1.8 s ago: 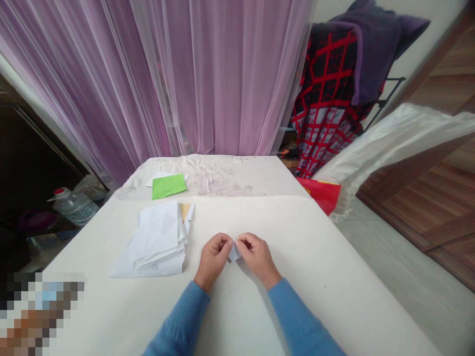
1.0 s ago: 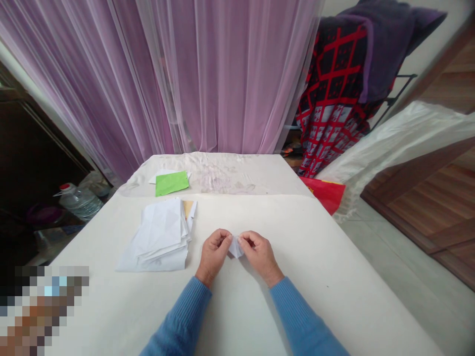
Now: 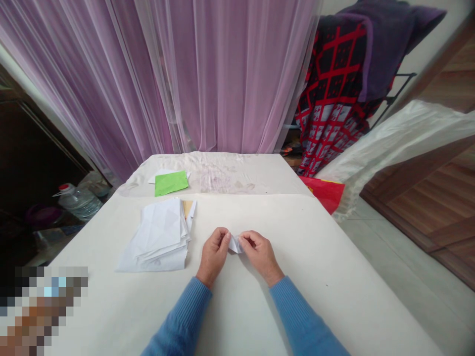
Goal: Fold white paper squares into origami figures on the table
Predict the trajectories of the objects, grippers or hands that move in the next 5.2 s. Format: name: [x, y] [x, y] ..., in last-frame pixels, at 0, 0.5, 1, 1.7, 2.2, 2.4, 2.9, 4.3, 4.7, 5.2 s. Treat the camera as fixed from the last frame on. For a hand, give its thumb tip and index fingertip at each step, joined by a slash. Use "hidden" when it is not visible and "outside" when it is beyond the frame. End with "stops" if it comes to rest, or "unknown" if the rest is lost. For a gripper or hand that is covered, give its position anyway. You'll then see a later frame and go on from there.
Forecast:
left hand: [230, 234]/[229, 238] [221, 232]/[222, 235] [218, 234]/[220, 236] [218, 238]/[219, 236] [228, 240]/[227, 242] [230, 240]/[227, 241] [226, 240]/[226, 241] [225, 241]/[222, 237] [224, 245]/[226, 232] [226, 247]/[228, 231]
right hand: [241, 238]/[239, 243] [246, 233]/[244, 238] [255, 232]/[254, 236] [256, 234]/[253, 233] [245, 238]/[246, 241] [239, 239]/[246, 241] [248, 240]/[249, 241] [242, 238]/[247, 235] [245, 243]/[244, 232] [248, 245]/[243, 243]

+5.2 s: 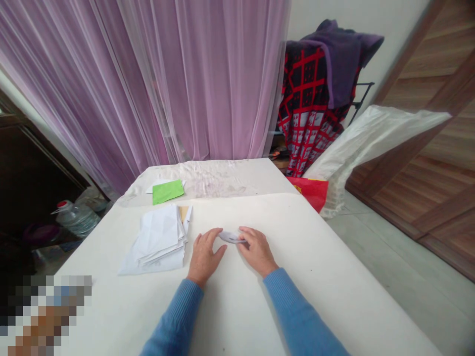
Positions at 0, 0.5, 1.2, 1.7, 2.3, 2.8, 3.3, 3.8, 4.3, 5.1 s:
white origami boat: [232, 237] [229, 237] [226, 249] [231, 242] [229, 244] stops
left hand: [221, 246]/[222, 231] [222, 236]/[221, 228] [218, 240]/[218, 224] [224, 240]/[224, 246] [221, 242]/[221, 247] [220, 242]/[221, 247] [221, 242]/[221, 247] [221, 244]/[221, 249] stops
right hand: [242, 242]/[237, 241] [241, 243]/[234, 245] [230, 246]/[231, 241] [233, 236]/[232, 240] [234, 240]/[232, 241] stops

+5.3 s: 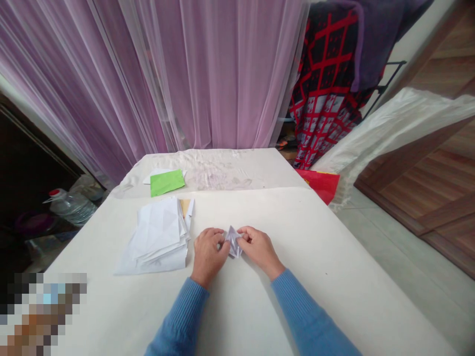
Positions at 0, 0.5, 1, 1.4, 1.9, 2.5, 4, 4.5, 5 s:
white origami boat: [233, 242] [233, 241] [234, 247] [235, 245] [236, 246] [237, 247] [238, 230] stops
left hand: [224, 242]/[225, 248] [225, 239]/[226, 241] [230, 240]/[234, 240] [228, 243]/[234, 244] [228, 244]/[234, 243] [229, 243]/[234, 244] [221, 243]/[238, 233] [224, 242]/[239, 234] [218, 239]/[228, 229]
right hand: [239, 239]/[235, 235] [239, 236]/[234, 234] [235, 242]/[233, 240] [237, 241]/[237, 243] [237, 243]/[236, 244] [238, 248]/[237, 249] [243, 244]/[240, 246] [241, 244]/[238, 245] [245, 239]/[243, 239]

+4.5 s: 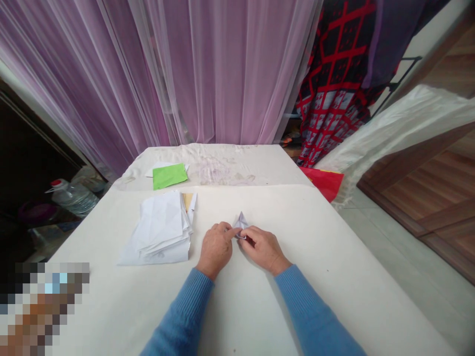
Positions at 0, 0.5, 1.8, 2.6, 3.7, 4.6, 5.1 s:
white origami boat: [241, 224] [242, 223] [242, 224] [242, 229] [293, 169] stops
left hand: [226, 237]/[241, 229] [220, 234]/[231, 224] [231, 238]/[241, 232] [232, 237]/[238, 230] [220, 226]/[222, 219] [223, 221]/[225, 219] [223, 222]/[226, 220]
right hand: [243, 239]/[240, 240] [247, 234]/[245, 235] [241, 221]/[248, 226] [257, 244]/[245, 234] [297, 174]/[295, 175] [296, 178]/[296, 171] [295, 175]/[298, 169]

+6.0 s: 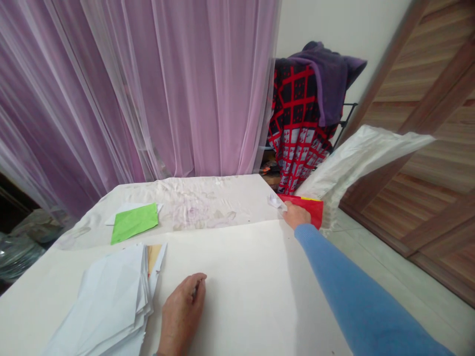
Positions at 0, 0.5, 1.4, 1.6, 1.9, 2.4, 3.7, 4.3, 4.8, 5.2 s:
white paper sheet: [108, 292] [108, 292] [108, 292] [108, 292] [108, 288] [108, 292] [205, 320] [209, 303] [235, 277] [240, 301]
left hand: [200, 284]/[205, 279] [199, 280]/[203, 276] [195, 329]/[205, 322] [157, 324]/[166, 304] [132, 327]/[130, 294] [126, 329]/[130, 300] outside/[219, 351] [187, 324]/[190, 304] unknown
right hand: [287, 211]/[286, 206] [273, 225]/[268, 220] [250, 292]/[243, 289] [250, 291]/[244, 288] [250, 292]/[244, 289] [251, 292]/[245, 288] [236, 341]/[220, 321] [237, 311]/[233, 314] [244, 290]/[242, 292] [255, 327]/[252, 291]

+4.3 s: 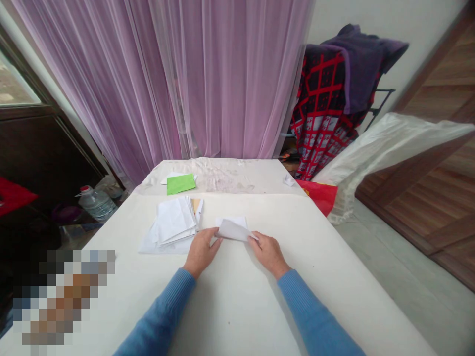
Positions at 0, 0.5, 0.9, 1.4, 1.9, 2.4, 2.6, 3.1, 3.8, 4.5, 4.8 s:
white paper sheet: [233, 228] [252, 213] [254, 230] [243, 237] [241, 227] [240, 224] [240, 223] [240, 226] stops
right hand: [251, 237]/[247, 240] [257, 223]/[255, 226] [262, 239]/[262, 227] [264, 255]/[254, 242] [259, 239]/[255, 235] [257, 231]/[256, 222] [257, 232]/[257, 221] [258, 235]/[253, 235] stops

